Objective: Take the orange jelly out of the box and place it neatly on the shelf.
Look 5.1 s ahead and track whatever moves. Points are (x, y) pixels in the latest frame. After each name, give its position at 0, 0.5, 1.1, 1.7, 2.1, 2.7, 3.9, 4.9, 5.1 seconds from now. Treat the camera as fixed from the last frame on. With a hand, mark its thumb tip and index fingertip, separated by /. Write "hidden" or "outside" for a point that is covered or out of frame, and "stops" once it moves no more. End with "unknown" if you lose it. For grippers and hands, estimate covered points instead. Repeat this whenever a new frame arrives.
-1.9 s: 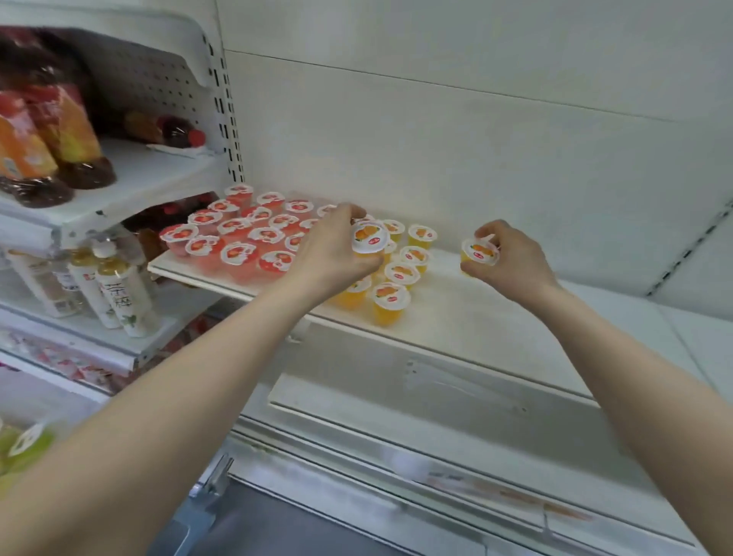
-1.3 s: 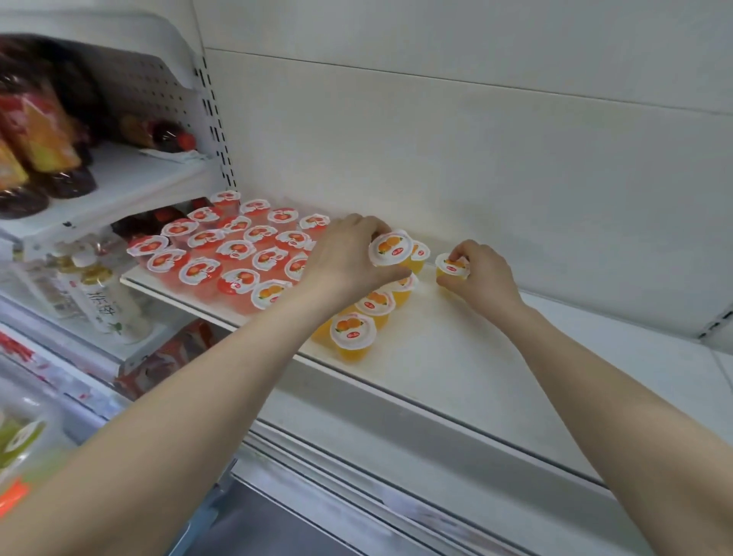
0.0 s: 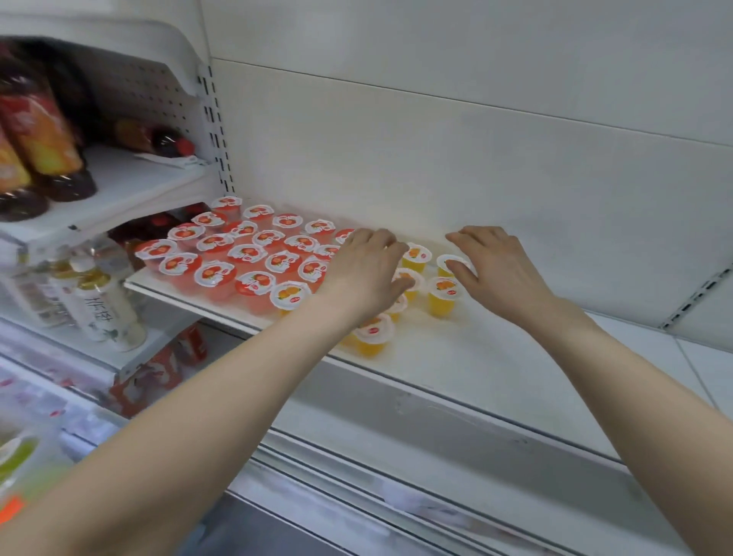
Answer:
orange jelly cup: hidden hidden hidden outside outside outside outside (442, 322) (434, 334)
orange jelly cup: hidden hidden hidden hidden hidden outside outside (315, 303) (337, 313)
left hand: (414, 277)/(404, 244) (126, 338)/(125, 296) outside outside outside outside outside (333, 318)/(318, 278) (356, 325)/(339, 286)
right hand: (454, 263)/(453, 238) (203, 315)/(213, 281) outside outside outside outside outside/(15, 381) (433, 329)/(443, 309) (424, 341)/(435, 323)

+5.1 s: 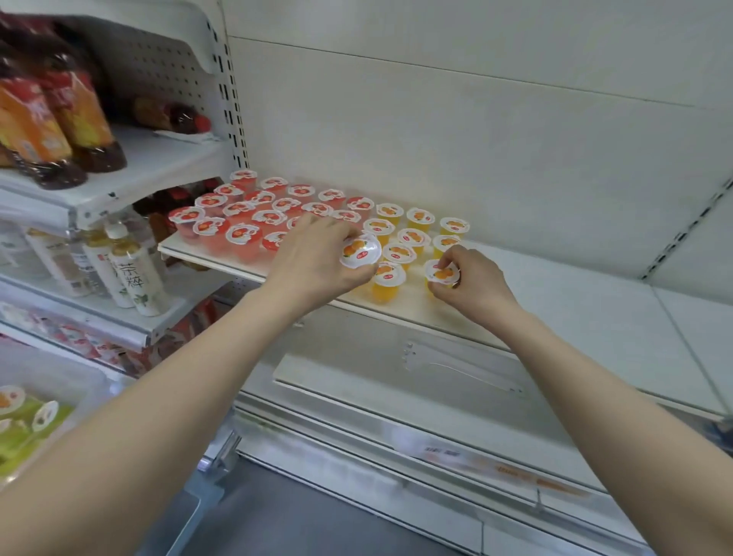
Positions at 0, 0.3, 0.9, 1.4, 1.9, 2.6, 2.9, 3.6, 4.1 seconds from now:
orange jelly cup: (360, 253) (376, 256) (436, 289) (434, 289) (431, 295) stops
left hand: (377, 264)/(359, 235) (394, 267)/(376, 236) (452, 297)/(431, 269) (449, 304)/(423, 267) (337, 263)/(324, 231) outside outside outside outside
right hand: (432, 286)/(440, 271) (429, 274)/(437, 261) (467, 267)/(462, 246) (473, 264)/(470, 242) (396, 245)/(394, 220) (89, 368)/(88, 339) (20, 411)/(8, 390) outside (22, 426)/outside

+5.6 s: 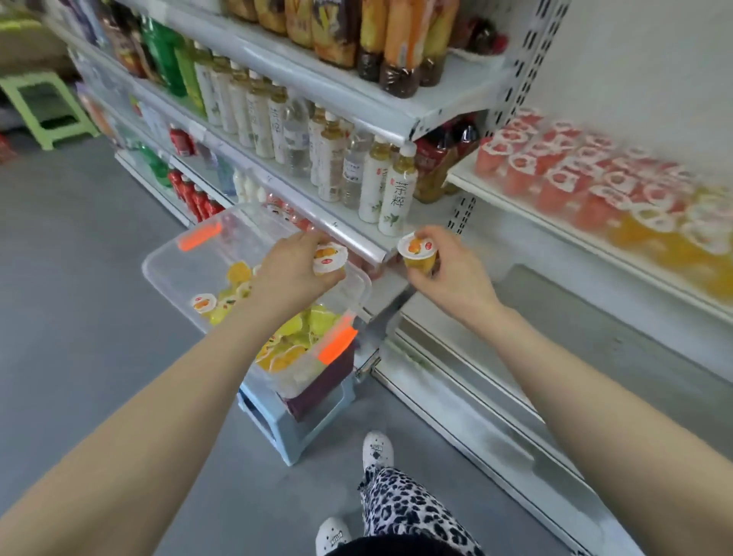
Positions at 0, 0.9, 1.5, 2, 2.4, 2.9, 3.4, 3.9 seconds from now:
orange jelly cup: (418, 252) outside outside outside stops
orange jelly cup: (329, 260) outside outside outside outside outside stops
left hand: (343, 270)/(328, 242) outside outside outside outside outside outside (506, 248)/(497, 217)
right hand: (412, 270)/(416, 238) outside outside outside outside outside outside (590, 272)/(593, 237)

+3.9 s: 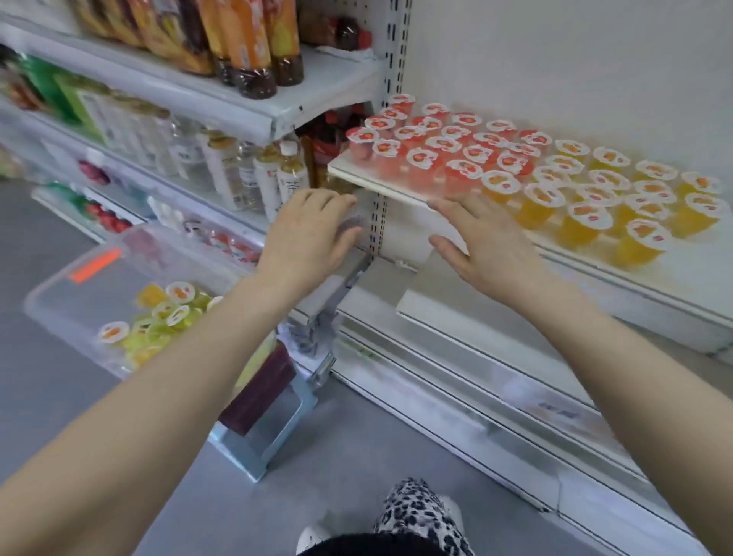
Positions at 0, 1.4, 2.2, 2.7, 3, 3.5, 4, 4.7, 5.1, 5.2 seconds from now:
orange jelly cup: hidden hidden (204, 305) (214, 287) (256, 271) (418, 222) outside (696, 233) (694, 227) (694, 224)
orange jelly cup: hidden (147, 291) (154, 296) (151, 294) (180, 289) (322, 244) (538, 200) (610, 215) (689, 220) (720, 228)
left hand: (357, 227)/(349, 199) (143, 322)/(131, 309) (147, 310)/(141, 295) (164, 307)/(137, 284) (199, 305)/(171, 272) (338, 269)/(321, 231) (555, 223)/(535, 175) (629, 236)/(605, 189) (710, 249)/(683, 194) outside/(713, 201)
right hand: (438, 239)/(438, 206) (172, 296)/(171, 293) (210, 311)/(200, 300) (209, 302)/(207, 278) (250, 285)/(246, 253) (405, 232)/(415, 202) (712, 207)/outside (691, 239)/(701, 229) (710, 245)/(710, 220) (732, 239)/(727, 214)

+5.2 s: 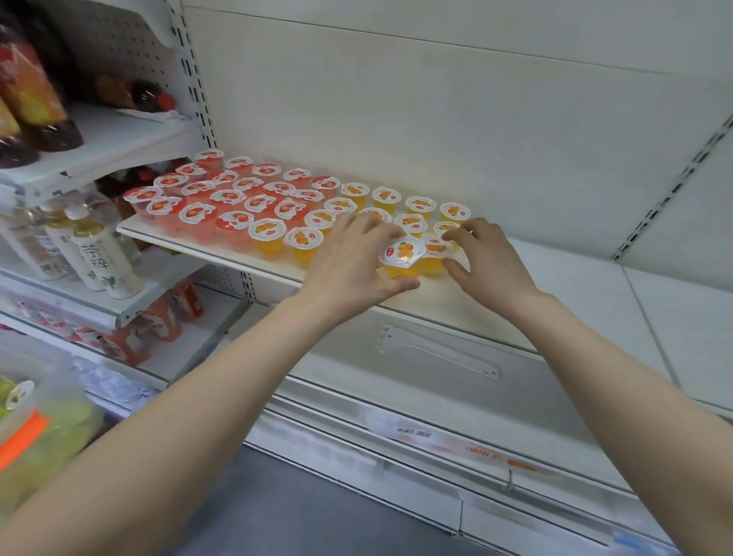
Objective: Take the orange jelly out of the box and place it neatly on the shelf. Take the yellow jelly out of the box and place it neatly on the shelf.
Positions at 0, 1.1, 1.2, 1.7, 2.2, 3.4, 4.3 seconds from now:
orange jelly cup: (402, 257) (428, 281) stops
left hand: (418, 282)/(400, 234) (398, 268)/(382, 234) (364, 262)/(352, 230) (73, 303)/(64, 273) outside outside outside
right hand: (449, 261)/(447, 239) (437, 240)/(438, 214) (413, 240)/(414, 214) (154, 285)/(158, 254) outside outside outside

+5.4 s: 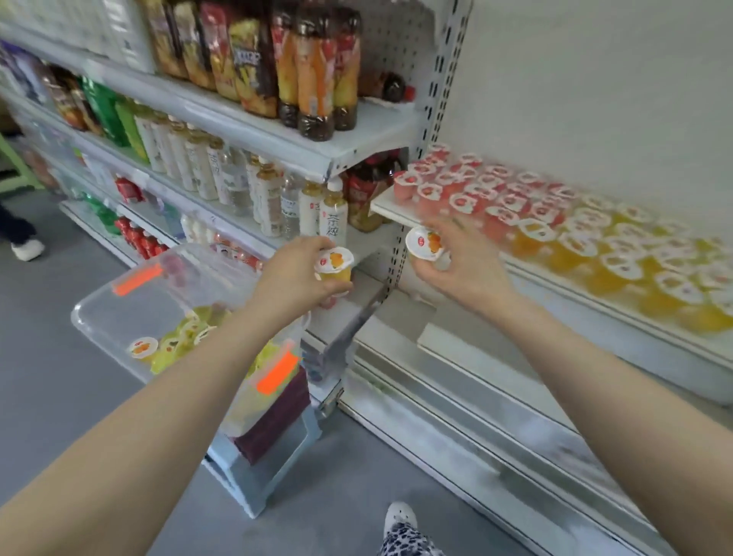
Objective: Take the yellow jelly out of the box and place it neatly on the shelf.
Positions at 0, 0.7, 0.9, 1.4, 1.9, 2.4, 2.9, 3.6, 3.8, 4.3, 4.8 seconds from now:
orange jelly cup: (426, 245) outside outside outside outside outside outside outside hidden hidden hidden
orange jelly cup: (334, 265) (680, 243) outside outside outside outside outside outside hidden hidden hidden
left hand: (352, 285)/(334, 248) (708, 270)/(677, 222) outside/(730, 224) outside outside outside outside (512, 232)/(507, 200) (391, 252)/(383, 227) (202, 351)/(194, 337) (176, 365)/(168, 356)
right hand: (416, 260)/(424, 226) outside outside outside outside outside outside (581, 234)/(579, 203) (469, 250)/(465, 221) (290, 314)/(278, 295) (216, 385)/(210, 374)

